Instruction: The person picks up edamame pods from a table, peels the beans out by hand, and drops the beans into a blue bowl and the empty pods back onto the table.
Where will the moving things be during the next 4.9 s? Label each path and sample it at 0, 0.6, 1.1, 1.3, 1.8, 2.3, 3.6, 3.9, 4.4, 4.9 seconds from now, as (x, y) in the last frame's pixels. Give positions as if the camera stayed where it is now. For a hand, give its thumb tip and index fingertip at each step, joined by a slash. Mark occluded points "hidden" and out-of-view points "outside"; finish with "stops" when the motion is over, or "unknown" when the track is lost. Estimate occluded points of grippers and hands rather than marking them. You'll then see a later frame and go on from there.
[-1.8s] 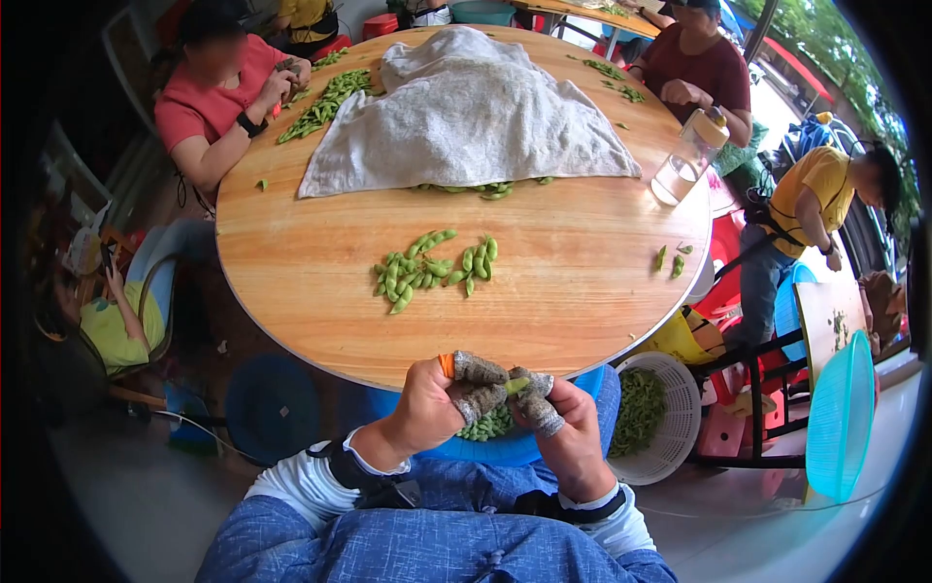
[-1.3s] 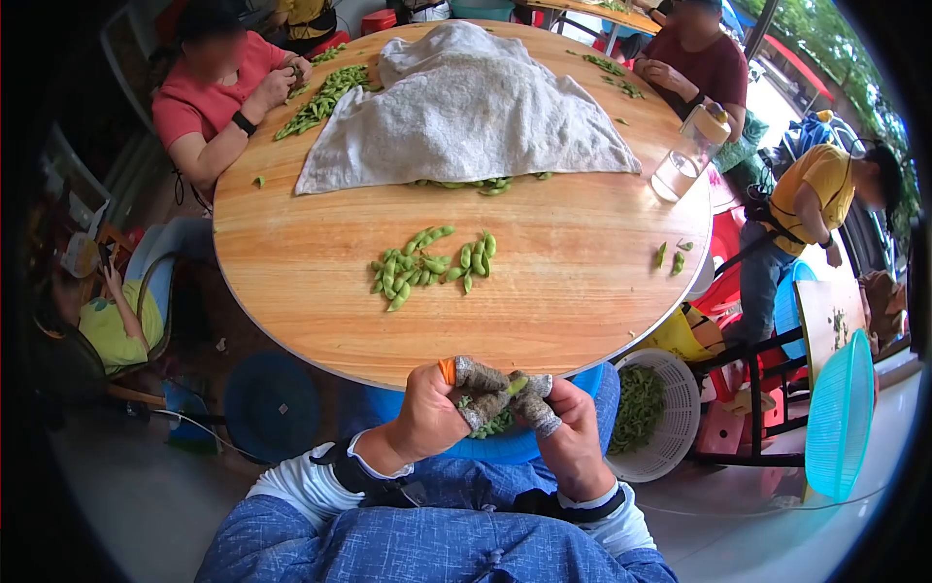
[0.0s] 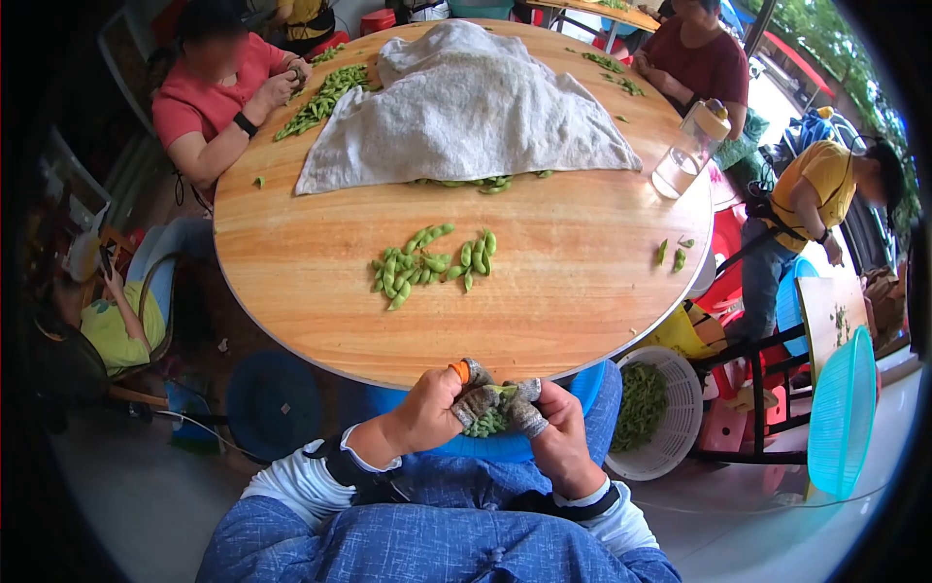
green edamame pod: (504, 391) (496, 402) (495, 384) (490, 385) (494, 395) (559, 392) hidden hidden hidden hidden
green edamame pod: hidden hidden hidden hidden hidden hidden hidden (500, 376) (486, 393) (489, 390)
left hand: (494, 398)/(493, 393) (490, 399)/(487, 414) (490, 396)/(491, 382) (492, 396)/(495, 388) (486, 383)/(491, 388) (504, 400)/(511, 412) (509, 252)/(502, 248) (494, 380)/(495, 365) (472, 407)/(483, 398) (446, 414)/(449, 400)
right hand: (512, 407)/(503, 390) (512, 411)/(498, 394) (509, 400)/(504, 385) (499, 408)/(498, 399) (500, 408)/(497, 399) (589, 397)/(561, 387) (615, 380)/(606, 362) (518, 382)/(505, 356) (507, 396)/(499, 369) (504, 400)/(493, 393)

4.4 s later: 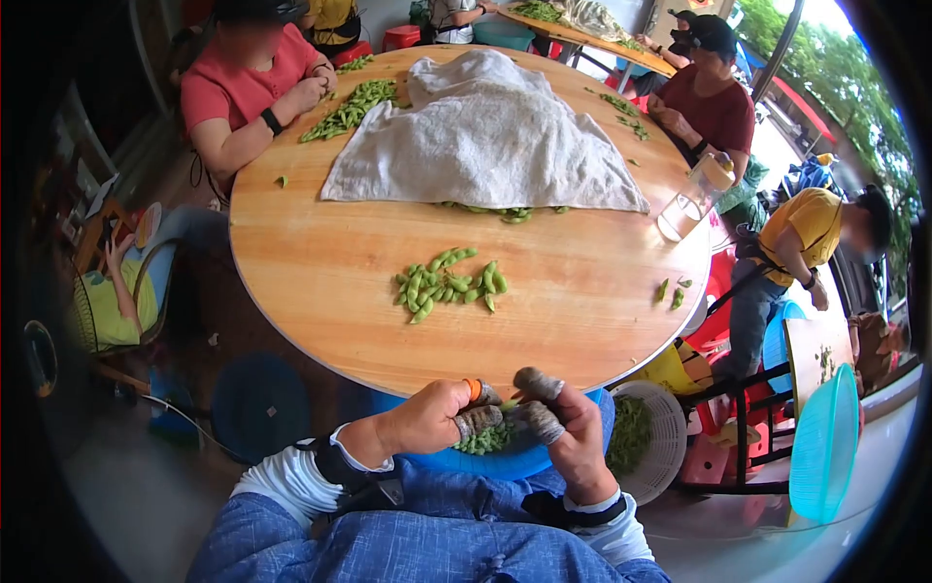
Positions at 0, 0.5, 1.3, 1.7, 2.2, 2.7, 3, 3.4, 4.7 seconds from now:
green edamame pod: (507, 407) (511, 403) (510, 392) (513, 399) (513, 404) (562, 410) hidden hidden hidden
green edamame pod: (489, 278) (489, 278) (489, 278) (489, 278) (489, 278) (489, 278) (489, 272) (489, 261) (531, 379)
left hand: (494, 419)/(502, 411) (467, 424)/(472, 411) (483, 391)/(496, 402) (501, 407)/(506, 402) (501, 407)/(512, 411) (498, 436)/(509, 422) (502, 302)/(488, 292) (471, 264)/(468, 260) (510, 375)/(507, 386)
right hand: (531, 409)/(523, 384) (526, 412)/(514, 407) (529, 406)/(511, 393) (517, 416)/(510, 398) (517, 423)/(517, 409) (572, 416)/(575, 404) (656, 424)/(658, 414) (596, 408)/(596, 393) (537, 395)/(522, 384)

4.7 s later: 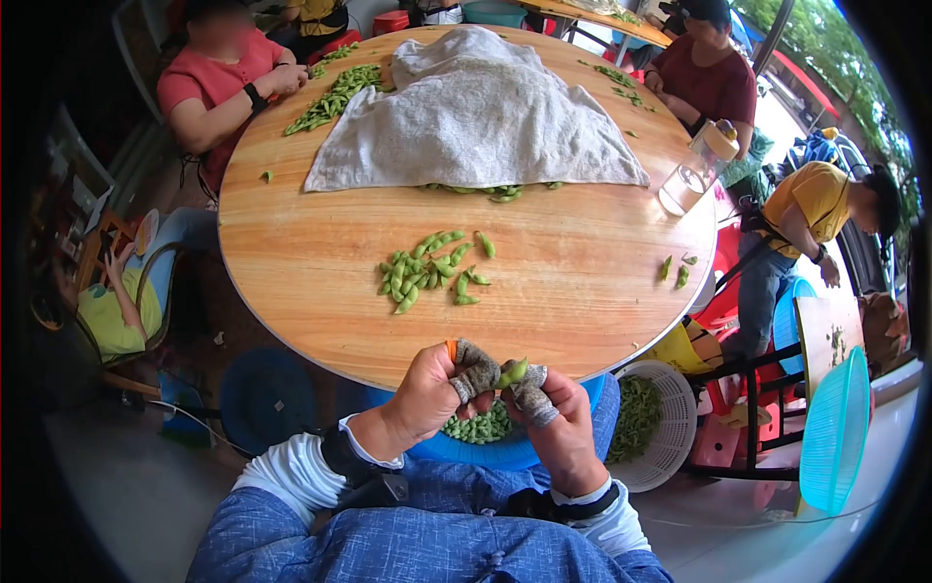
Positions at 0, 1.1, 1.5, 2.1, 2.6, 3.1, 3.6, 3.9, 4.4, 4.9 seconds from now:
green edamame pod: (513, 373) (501, 387) (511, 387) (500, 393) (499, 389) (625, 380) hidden hidden hidden hidden
green edamame pod: (466, 300) (466, 300) (466, 300) (466, 300) (466, 300) (466, 300) (477, 337) (484, 360) (584, 402) hidden
small green edamame pod: (478, 278) (478, 278) (478, 278) (478, 278) (478, 278) (478, 278) (478, 278) (478, 278) (478, 278) (513, 316)
left hand: (493, 369)/(491, 379) (480, 370)/(493, 385) (497, 405)/(498, 409) (508, 402)/(510, 396) (490, 396)/(504, 392) (476, 388)/(478, 375) (451, 304)/(445, 302) (479, 356)/(481, 357) (511, 352)/(507, 346) (500, 319)/(490, 318)
right hand: (522, 390)/(507, 377) (516, 401)/(504, 386) (526, 401)/(513, 388) (520, 415)/(516, 395) (517, 414)/(513, 392) (630, 387)/(631, 378) (597, 397)/(599, 378) (519, 393)/(514, 367) (597, 401)/(592, 388) (611, 395)/(605, 382)

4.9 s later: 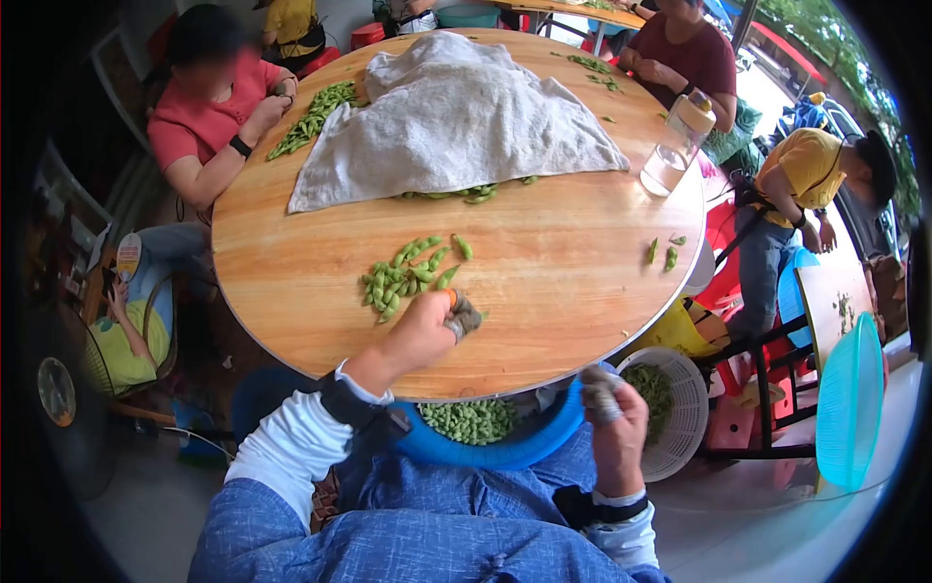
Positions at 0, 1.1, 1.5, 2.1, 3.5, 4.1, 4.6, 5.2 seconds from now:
small green edamame pod: (475, 315) (490, 399) (491, 396) (484, 397) (509, 415) (662, 373) hidden hidden
long green edamame pod: (446, 277) (446, 277) (446, 277) (446, 277) (446, 277) (446, 277) (469, 322) (504, 387)
left hand: (478, 319)/(469, 318) (496, 406)/(491, 411) (470, 413)/(479, 395) (487, 403)/(492, 393) (493, 411)/(506, 388) (494, 453)/(505, 434) (444, 286)/(441, 281) (484, 381)/(488, 384)
right hand: (597, 388)/(590, 374) (513, 408)/(504, 391) (511, 402)/(504, 384) (504, 412)/(499, 395) (536, 437)/(536, 395) (669, 380)/(666, 375) (612, 388)/(607, 377) (511, 404)/(498, 392)

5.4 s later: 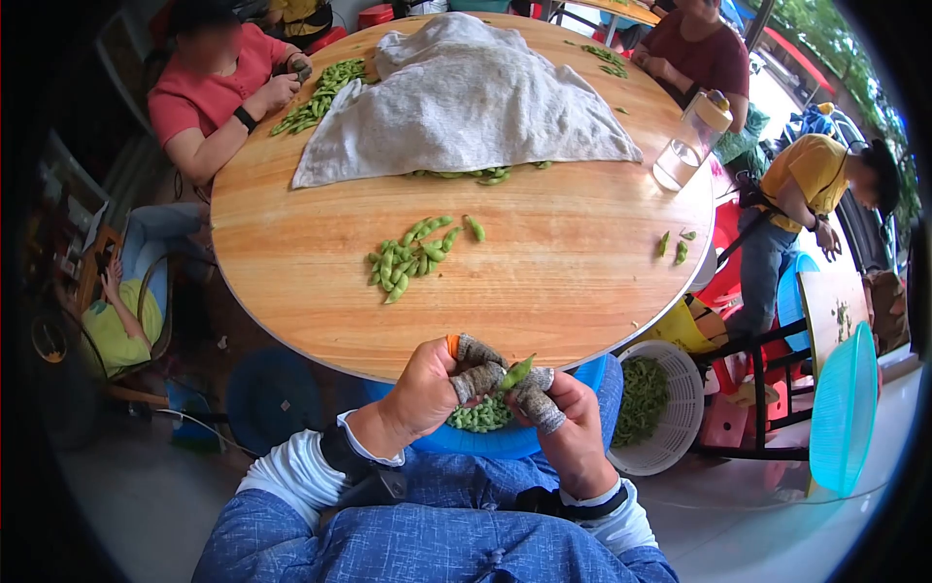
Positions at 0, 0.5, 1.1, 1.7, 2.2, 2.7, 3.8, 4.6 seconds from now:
long green edamame pod: (517, 373) (517, 371) (521, 373) (497, 389) (683, 355) hidden hidden hidden
green edamame pod: (476, 229) (476, 229) (476, 229) (476, 229) (476, 229) (493, 316) (504, 351) (518, 370)
left hand: (499, 371)/(500, 370) (498, 372)/(501, 370) (495, 399)/(508, 371) (496, 399)/(499, 385) (495, 272)/(478, 256) (502, 319)/(501, 311) (487, 347)/(486, 335) (495, 373)/(495, 355)
right hand: (525, 394)/(511, 381) (521, 387)/(510, 374) (521, 391)/(514, 376) (510, 410)/(509, 396) (678, 381)/(678, 371) (570, 368)/(559, 347) (542, 362)/(540, 342) (529, 384)/(518, 374)

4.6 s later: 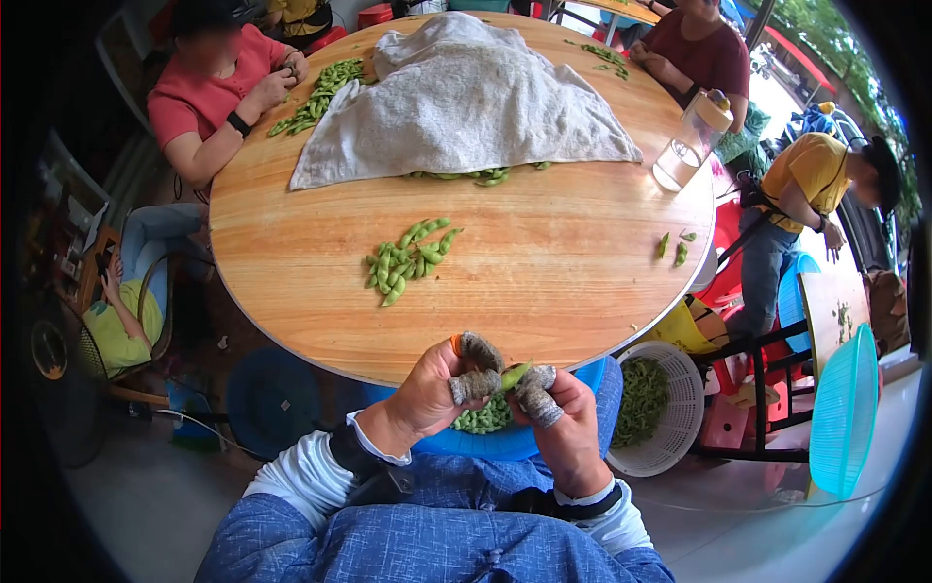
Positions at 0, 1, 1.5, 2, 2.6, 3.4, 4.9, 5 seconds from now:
green edamame pod: (514, 375) (509, 382) (487, 395) (650, 368) hidden hidden hidden hidden
green edamame pod: hidden hidden hidden hidden hidden (474, 372) (493, 398) (492, 398)
left hand: (490, 377)/(491, 359) (500, 403)/(508, 381) (484, 403)/(491, 393) (458, 335)/(459, 312) (420, 270)/(418, 261) (479, 383)/(480, 355) (489, 402)/(498, 371) (487, 404)/(497, 372)
right hand: (525, 389)/(514, 378) (521, 394)/(514, 380) (499, 415)/(497, 399) (666, 386)/(669, 373) (644, 357)/(645, 346) (489, 384)/(483, 359) (505, 407)/(499, 397) (507, 404)/(498, 397)

